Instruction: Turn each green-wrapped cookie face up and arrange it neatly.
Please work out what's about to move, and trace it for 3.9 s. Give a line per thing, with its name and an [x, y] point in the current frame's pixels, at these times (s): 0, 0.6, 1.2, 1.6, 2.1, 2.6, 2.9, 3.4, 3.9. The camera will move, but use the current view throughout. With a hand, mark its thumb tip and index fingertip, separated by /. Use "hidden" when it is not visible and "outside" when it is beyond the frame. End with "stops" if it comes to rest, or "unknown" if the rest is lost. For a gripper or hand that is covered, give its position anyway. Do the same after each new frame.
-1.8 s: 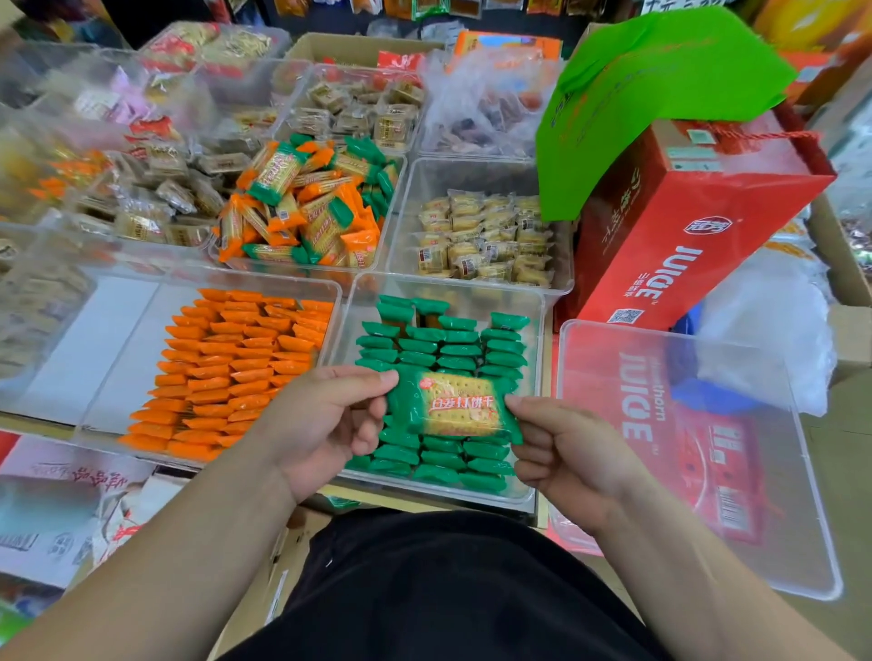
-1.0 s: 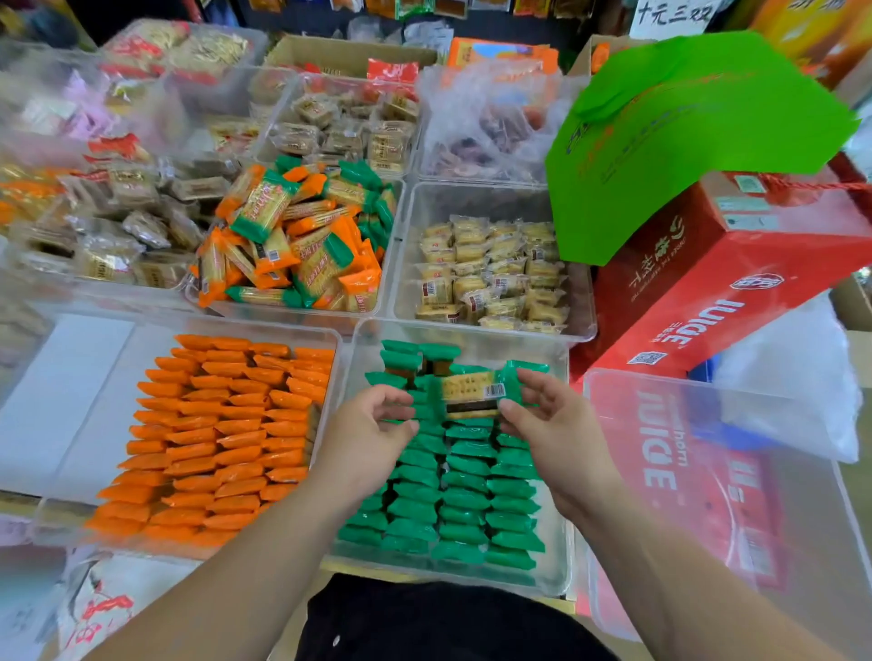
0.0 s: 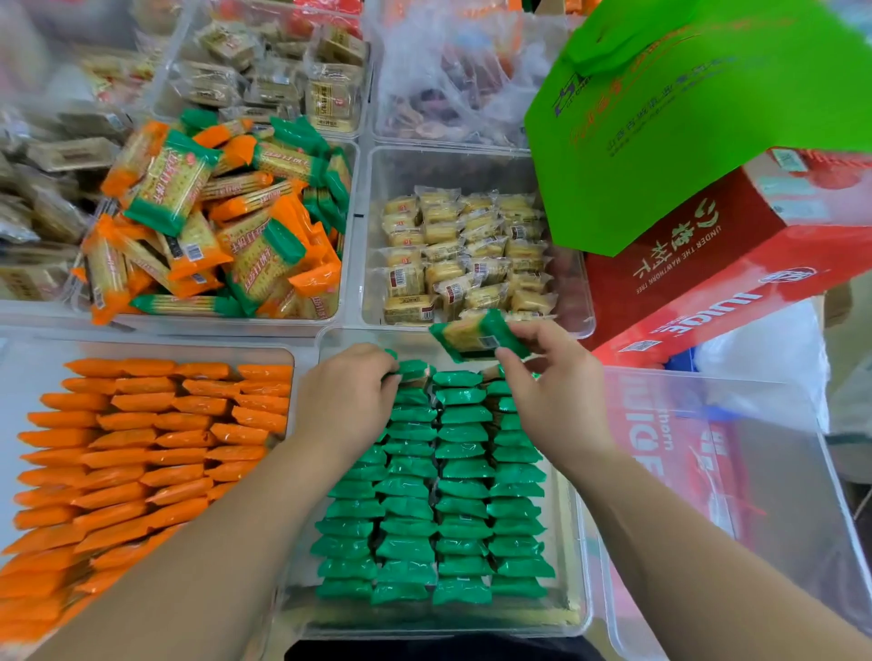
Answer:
green-wrapped cracker packet: [477, 335] [469, 361] [462, 383] stops
green-wrapped cracker packet: [411, 372] [348, 424] [442, 479] [602, 576] [662, 620] [640, 644] [609, 650] [541, 545] [435, 360]
left hand: [392, 373]/[392, 373] [300, 438]/[310, 441] [373, 489]/[372, 480] [435, 598]/[445, 585] [502, 617]/[558, 579] [537, 635]/[553, 655] [522, 632]/[502, 569] [453, 603]/[489, 610] [307, 518]/[295, 467]
right hand: [503, 350]/[504, 330] [439, 387]/[416, 383] [505, 479]/[501, 473] [673, 537]/[660, 561] [727, 594]/[708, 613] [723, 652]/[688, 604] [691, 640]/[724, 656] [587, 518]/[584, 517] [453, 365]/[447, 335]

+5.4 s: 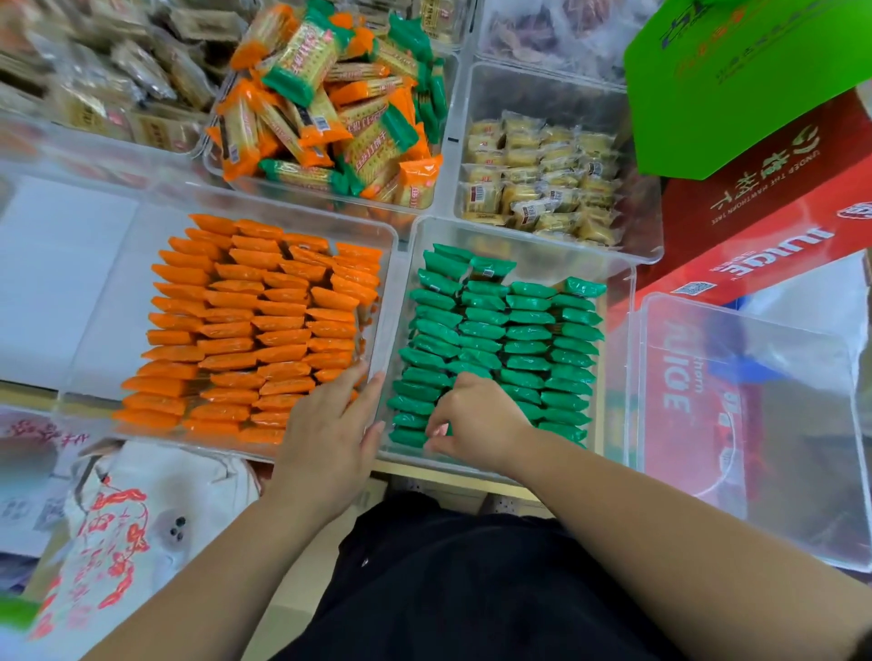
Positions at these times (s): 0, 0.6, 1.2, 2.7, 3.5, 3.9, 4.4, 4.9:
green-wrapped cracker packet: [409, 439] [431, 431] [482, 396] [487, 423] [478, 389] [494, 418] [437, 443] [416, 439]
left hand: [369, 426]/[371, 377] [381, 424]/[371, 382] [408, 405]/[422, 393] [400, 385]/[398, 406] [410, 428]/[418, 403] [424, 432]/[415, 391] [409, 384]/[407, 380] [411, 393]/[403, 369]
right hand: [422, 437]/[426, 431] [443, 414]/[448, 414] [540, 407]/[541, 422] [556, 389]/[601, 414] [510, 387]/[520, 365] [514, 428]/[512, 405] [445, 452]/[428, 433] [426, 424]/[416, 421]

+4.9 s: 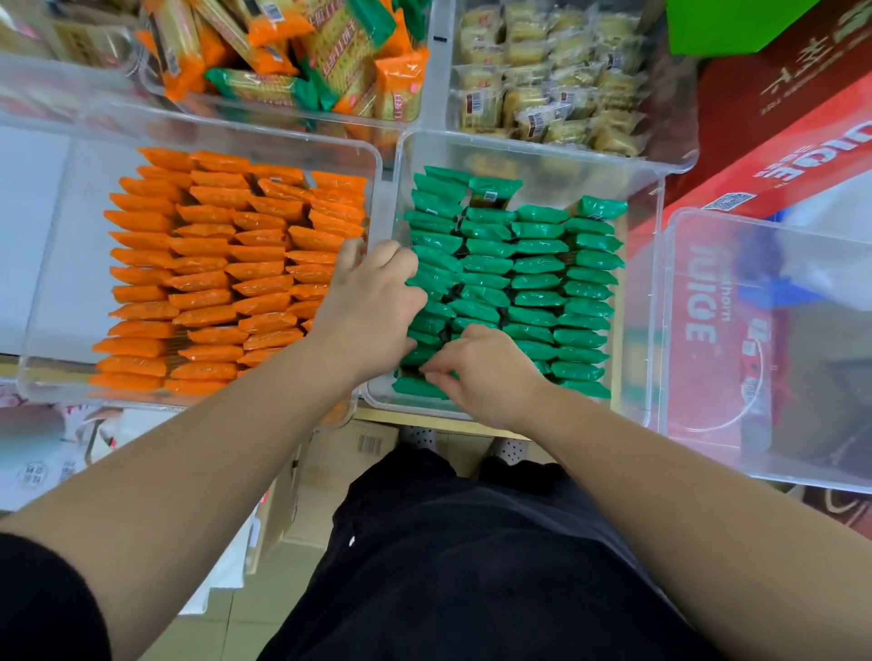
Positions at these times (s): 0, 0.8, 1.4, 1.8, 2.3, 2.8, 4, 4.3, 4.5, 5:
green-wrapped cracker packet: hidden [428, 361] [496, 328] [507, 361] [492, 395] [504, 407] [501, 352] [516, 348] [525, 354] [452, 376]
left hand: [410, 340]/[399, 314] [424, 435]/[412, 378] [451, 437]/[409, 403] [415, 393]/[417, 372] [411, 400]/[411, 395] [400, 402]/[401, 393] [413, 364]/[430, 346] [401, 379]/[400, 363] [416, 352]/[414, 342] [403, 316]/[399, 315]
right hand: [428, 372]/[418, 369] [452, 364]/[461, 348] [518, 331]/[541, 321] [536, 366]/[548, 339] [555, 371]/[557, 387] [624, 426]/[592, 393] [563, 308]/[547, 328] [550, 335]/[572, 303] [548, 351]/[566, 321] [458, 394]/[454, 370]

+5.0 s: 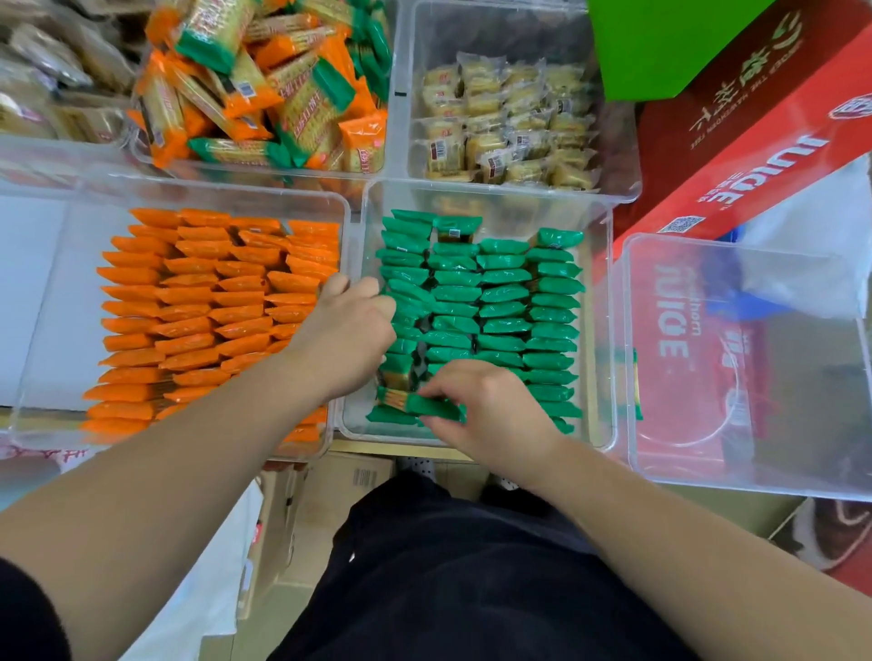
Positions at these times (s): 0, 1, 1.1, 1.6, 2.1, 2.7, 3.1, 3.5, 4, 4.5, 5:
green-wrapped cracker packet: [420, 403] [391, 408] stops
green-wrapped cracker packet: [396, 365] [333, 377] [330, 381] [359, 398] [400, 427] [436, 391] [434, 377] [415, 382] [442, 359] [474, 369] [424, 399]
left hand: [376, 348]/[373, 348] [297, 382]/[297, 394] [293, 387]/[296, 397] [309, 407]/[314, 420] [340, 436]/[347, 460] [348, 395]/[367, 421] [337, 376]/[351, 362] [339, 363]/[335, 392] [371, 382]/[384, 361] [384, 372]/[389, 365] [355, 355]/[354, 357]
right hand: [427, 420]/[423, 397] [414, 410]/[389, 390] [417, 411]/[388, 391] [432, 405]/[406, 387] [448, 429]/[472, 422] [528, 398]/[527, 380] [513, 377]/[501, 351] [484, 355]/[540, 393] [509, 325]/[490, 337] [494, 385]/[498, 360] [439, 419]/[433, 398]

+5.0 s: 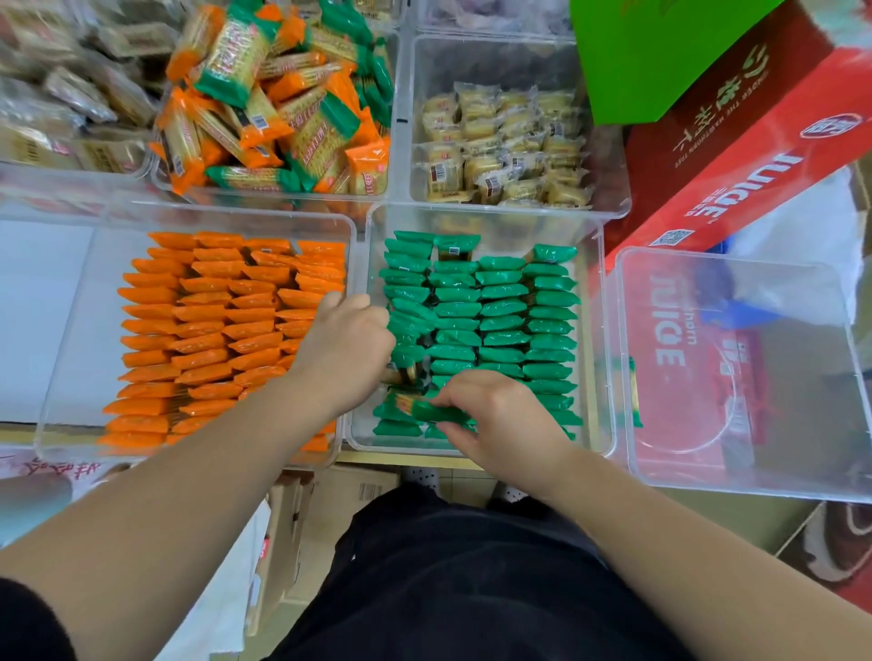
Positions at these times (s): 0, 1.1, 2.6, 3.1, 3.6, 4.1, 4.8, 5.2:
green-wrapped cracker packet: [428, 408] [403, 400] stops
green-wrapped cracker packet: [406, 358] [339, 397] [451, 355] [438, 366] [460, 345] [435, 387] [400, 389] hidden
green-wrapped cracker packet: hidden hidden hidden hidden hidden [414, 357] [361, 340] [338, 402]
left hand: [361, 367]/[361, 369] [308, 406]/[314, 419] [371, 382]/[385, 358] [371, 351]/[372, 364] [389, 366]/[406, 331] [379, 356]/[383, 352] [326, 345]/[312, 354] [309, 422]/[300, 436]
right hand: [443, 427]/[437, 406] [419, 390]/[410, 372] [530, 373]/[503, 333] [507, 358]/[550, 381] [502, 342]/[507, 338] [450, 404]/[446, 378] [431, 410]/[417, 394] [406, 396]/[393, 355]

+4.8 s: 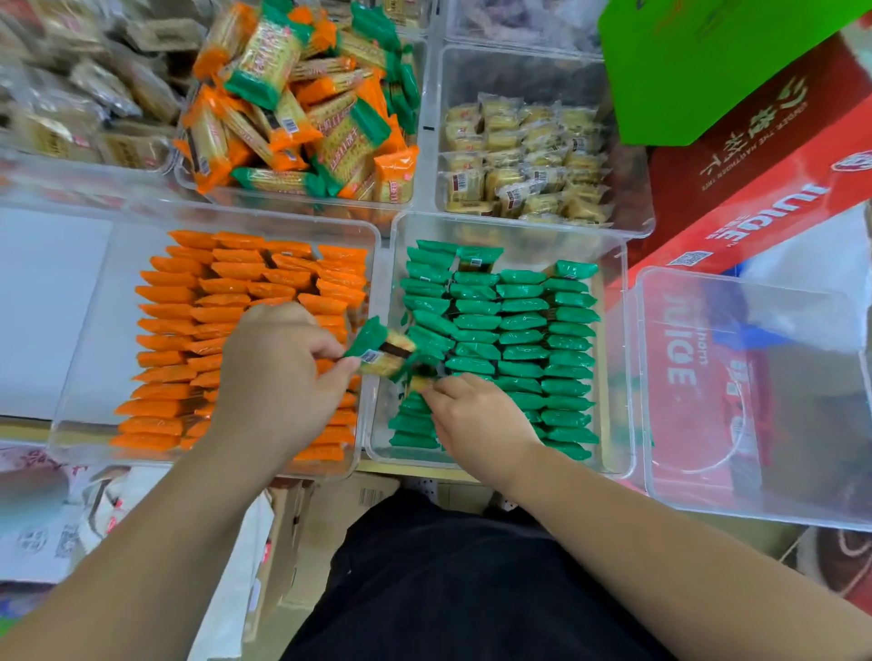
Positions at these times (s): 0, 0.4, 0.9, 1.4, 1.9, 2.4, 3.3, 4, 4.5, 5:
green-wrapped cracker packet: [388, 352] [365, 415] [376, 427] [406, 406] [462, 406] [442, 392] [471, 387] [456, 378] [471, 363] [443, 375]
left hand: [353, 356]/[338, 364] [333, 434]/[326, 449] [345, 439]/[341, 458] [359, 420]/[356, 407] [393, 418]/[405, 410] [375, 404]/[387, 393] [383, 399]/[413, 395] [393, 377]/[413, 387] [388, 362]/[393, 356] [385, 324]/[389, 327]
right hand: [448, 422]/[435, 405] [425, 408]/[412, 365] [417, 404]/[417, 371] [465, 390]/[436, 376] [510, 388]/[488, 388] [509, 395]/[502, 384] [533, 390]/[521, 391] [507, 363]/[508, 334] [494, 383]/[495, 356] [452, 388]/[442, 362]

